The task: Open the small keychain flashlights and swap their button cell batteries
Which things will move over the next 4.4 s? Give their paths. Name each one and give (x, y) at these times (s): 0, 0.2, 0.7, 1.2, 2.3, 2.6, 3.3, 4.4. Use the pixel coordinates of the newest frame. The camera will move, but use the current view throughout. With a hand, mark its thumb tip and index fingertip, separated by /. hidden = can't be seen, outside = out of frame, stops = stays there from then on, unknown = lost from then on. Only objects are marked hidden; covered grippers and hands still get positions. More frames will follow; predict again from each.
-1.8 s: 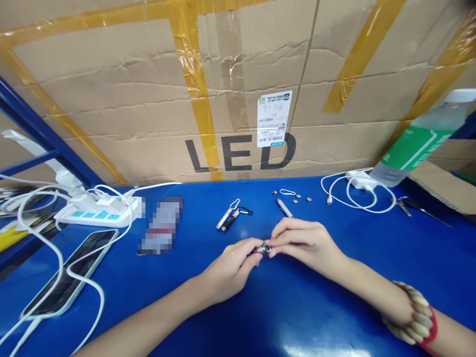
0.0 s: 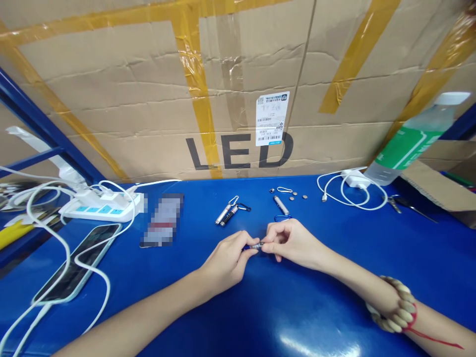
left hand: (253, 247)/(256, 251) (254, 248)/(256, 253) (255, 245)/(265, 241) (249, 239)/(257, 234) (252, 247)/(259, 248) (253, 247)/(259, 248) (253, 245)/(255, 248) (252, 242)/(259, 246)
right hand: (257, 252)/(268, 249) (255, 252)/(269, 252) (256, 246)/(269, 249) (263, 239)/(258, 233) (253, 249)/(268, 253) (252, 252)/(266, 253) (252, 248)/(268, 251) (263, 243)/(259, 235)

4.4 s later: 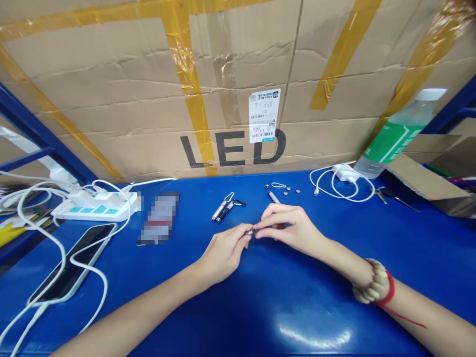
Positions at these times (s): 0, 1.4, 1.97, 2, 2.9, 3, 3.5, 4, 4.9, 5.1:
left hand: (247, 235)/(254, 239) (250, 241)/(256, 241) (251, 239)/(258, 234) (252, 240)/(258, 234) (247, 234)/(256, 231) (247, 234)/(256, 232) (252, 239)/(258, 237) (251, 239)/(255, 235) (248, 236)/(254, 231) (248, 236)/(254, 229)
right hand: (257, 235)/(253, 228) (252, 243)/(261, 244) (254, 240)/(261, 242) (254, 241)/(262, 241) (255, 235)/(254, 229) (258, 234)/(253, 229) (262, 236)/(261, 241) stops

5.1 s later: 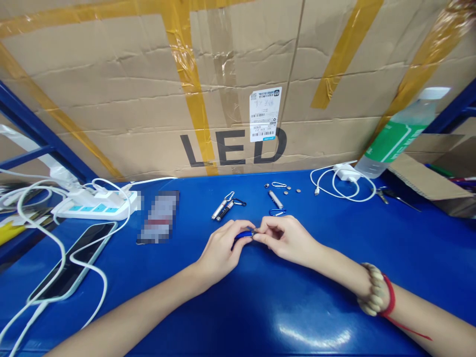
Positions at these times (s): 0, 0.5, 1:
right hand: (252, 235)/(263, 241) (256, 233)/(256, 232) (268, 219)/(271, 211)

